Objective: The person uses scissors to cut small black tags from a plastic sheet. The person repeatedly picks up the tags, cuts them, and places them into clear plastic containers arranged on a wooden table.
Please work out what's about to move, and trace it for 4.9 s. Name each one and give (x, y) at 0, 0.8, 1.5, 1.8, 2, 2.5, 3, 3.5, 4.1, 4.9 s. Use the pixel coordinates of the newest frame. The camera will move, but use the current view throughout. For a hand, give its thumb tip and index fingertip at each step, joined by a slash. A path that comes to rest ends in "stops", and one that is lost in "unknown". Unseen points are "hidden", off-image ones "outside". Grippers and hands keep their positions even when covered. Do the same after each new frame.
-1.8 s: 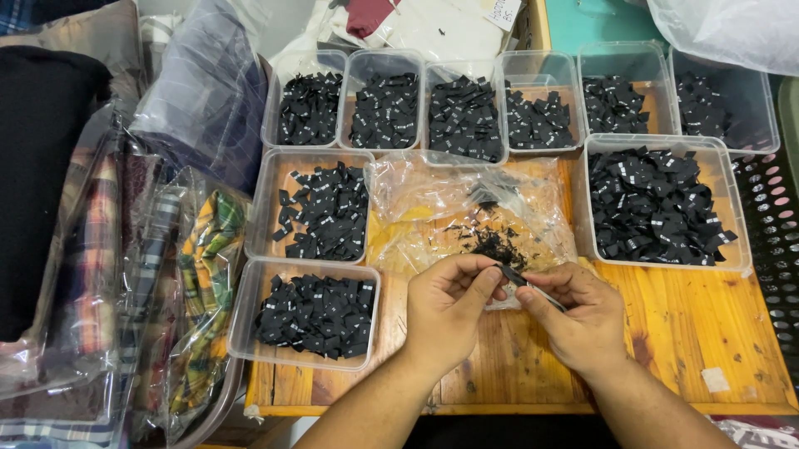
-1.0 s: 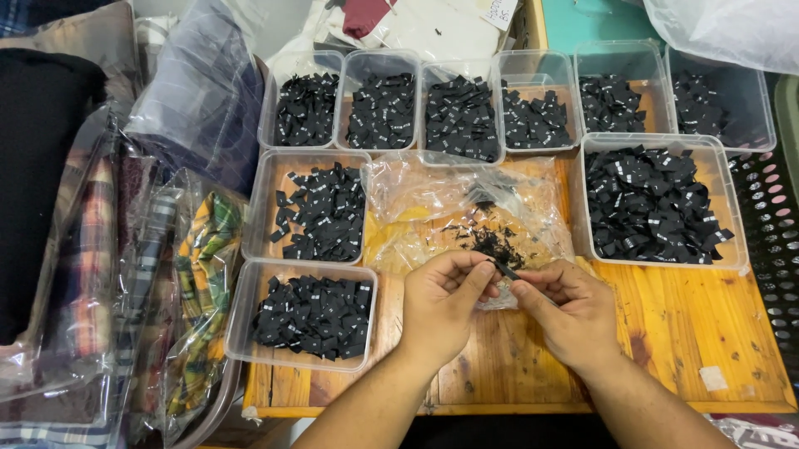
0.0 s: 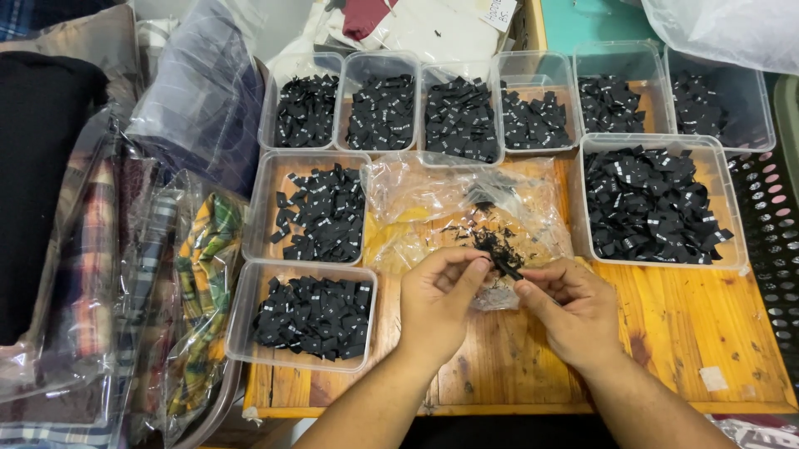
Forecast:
small black thread snips: (529, 282) (531, 281) (523, 282) (530, 278) (550, 267) (555, 268) (551, 270) (552, 271) (560, 269) (560, 279)
small black fabric tag: (492, 261) (487, 262) (486, 258) (500, 267) (513, 272) (516, 277) (513, 271) (513, 273) (509, 283) (510, 281)
left hand: (484, 264)/(485, 256) (482, 266)/(479, 255) (480, 263)/(481, 252) (495, 274)/(497, 264) (498, 276)/(506, 271) (470, 262)/(469, 245) (504, 280)/(509, 265) (503, 280)/(506, 264) (489, 283)/(509, 272) (512, 287)/(509, 270)

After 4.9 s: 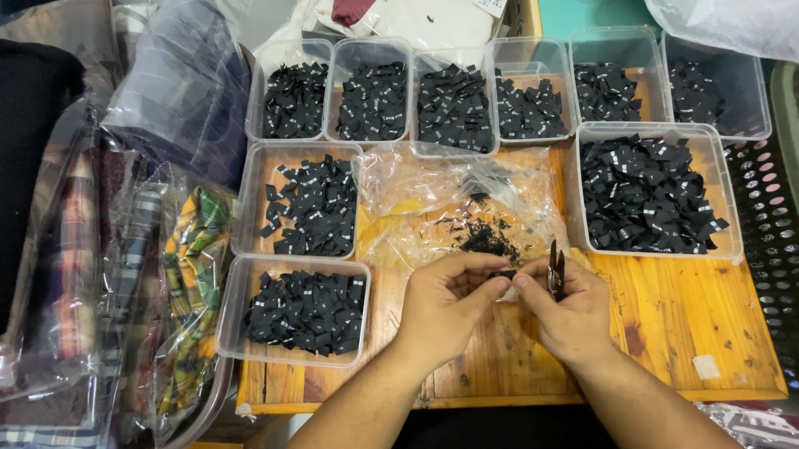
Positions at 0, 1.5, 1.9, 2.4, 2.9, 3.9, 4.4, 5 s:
small black thread snips: (556, 271) (515, 281) (517, 283) stops
small black fabric tag: (506, 273) (485, 258) (489, 262) (492, 263) stops
left hand: (508, 280)/(505, 262) (476, 260)/(481, 257) (482, 266)/(485, 261) (484, 267)/(490, 265) (486, 268)/(492, 267) (485, 268)/(491, 265) (491, 273)/(495, 268) (490, 274)/(494, 268)
right hand: (518, 276)/(520, 273) (508, 287)/(512, 271) (510, 289)/(516, 272) stops

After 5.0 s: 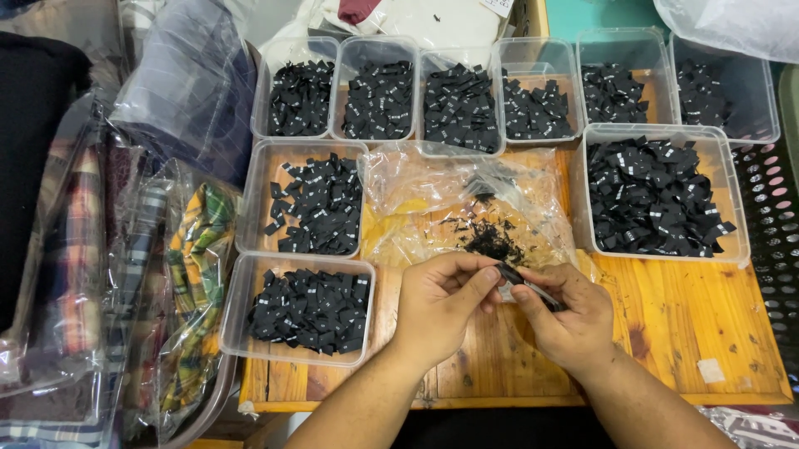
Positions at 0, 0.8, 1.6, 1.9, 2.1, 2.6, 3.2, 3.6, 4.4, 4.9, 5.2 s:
small black thread snips: (526, 284) (525, 284) (522, 282) (522, 282) (522, 278) (521, 281) (523, 278) (536, 272) (554, 293) (569, 291) (639, 268)
small black fabric tag: (499, 268) (498, 266) (497, 266) (497, 265) (498, 264) (497, 265) (499, 264) (488, 258) (491, 239) hidden hidden
left hand: (495, 274)/(499, 269) (491, 271)/(496, 269) (493, 271)/(498, 271) (491, 270)/(497, 270) (490, 268)/(496, 269) (492, 270)/(497, 270) (491, 269)/(497, 268) (474, 260)/(490, 247) (479, 226)/(482, 219) (461, 114)/(449, 91) (539, 205)/(528, 161)
right hand: (518, 292)/(524, 275) (519, 290)/(525, 275) (515, 290)/(520, 274) (515, 286)/(518, 272) (519, 281)/(519, 272) (514, 285)/(516, 271) (521, 281)/(521, 269) (534, 277)/(530, 265) (539, 311)/(552, 264) (534, 293)/(553, 260) (626, 249)/(617, 239)

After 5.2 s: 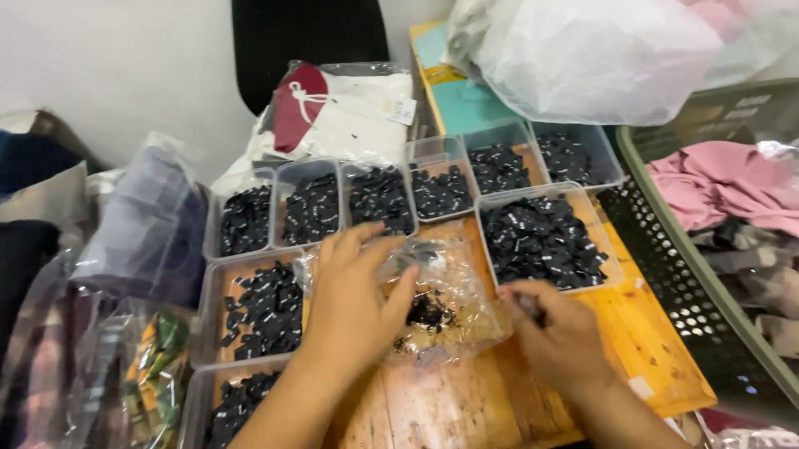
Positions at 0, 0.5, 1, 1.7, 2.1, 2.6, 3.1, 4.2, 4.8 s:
small black thread snips: (529, 307) (568, 265) (574, 260) (472, 319) (472, 316) (467, 317) (472, 316) (463, 321) (454, 326)
small black fabric tag: hidden hidden hidden (436, 325) (427, 320) (413, 315) (415, 317) (422, 321) (412, 320)
left hand: (414, 277)/(406, 244) (453, 348)/(446, 315) (439, 344)/(442, 321) (438, 334)/(434, 315) (415, 318)/(421, 315) (420, 326)/(410, 303) (413, 323)/(403, 306) (417, 325)/(417, 318) (414, 326)/(406, 313)
right hand: (514, 293)/(509, 286) (549, 272)/(558, 258) (570, 267)/(566, 269) (449, 324)/(445, 328) (445, 322)/(437, 317) (440, 324)/(441, 330) (444, 320)/(436, 318) (455, 325)/(442, 308) (451, 334)/(447, 322)

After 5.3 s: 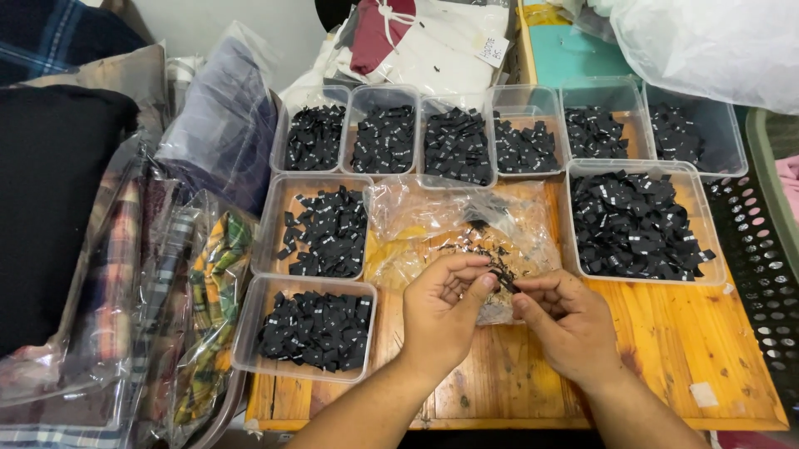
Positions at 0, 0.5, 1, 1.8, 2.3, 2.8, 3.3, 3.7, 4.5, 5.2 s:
small black thread snips: (519, 293) (519, 291) (519, 289) (522, 288) (521, 290) (525, 289) (528, 296) (534, 295) (546, 287) (524, 286)
left hand: (492, 280)/(488, 261) (494, 280)/(487, 259) (496, 282)/(487, 259) (494, 281)/(486, 259) (497, 282)/(487, 260) (488, 276)/(495, 262) (474, 270)/(488, 259) (488, 278)/(483, 267) (500, 286)/(499, 272) (491, 276)/(498, 276)
right hand: (515, 300)/(515, 288) (515, 297)/(517, 291) (515, 298)/(519, 291) (518, 295)/(520, 289) (516, 297)/(521, 291) (517, 295)/(523, 281) (515, 295)/(509, 266) (515, 294)/(512, 265) (517, 290)/(515, 286) (524, 298)/(518, 283)

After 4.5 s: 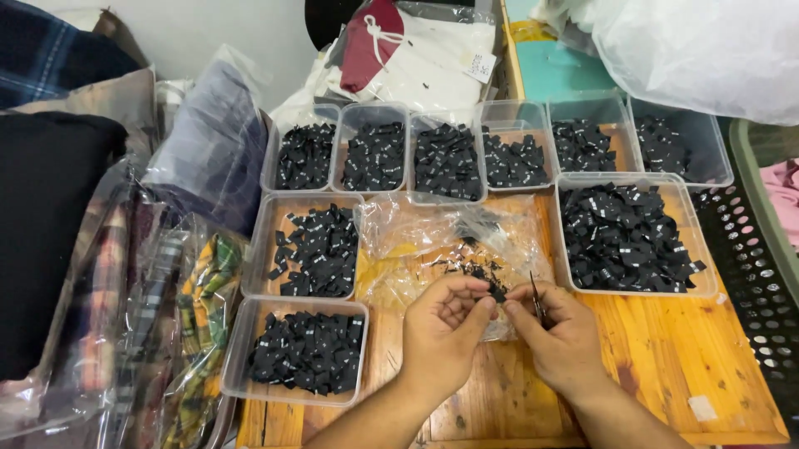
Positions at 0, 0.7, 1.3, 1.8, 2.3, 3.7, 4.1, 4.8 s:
small black thread snips: (538, 302) (516, 302) (510, 308) stops

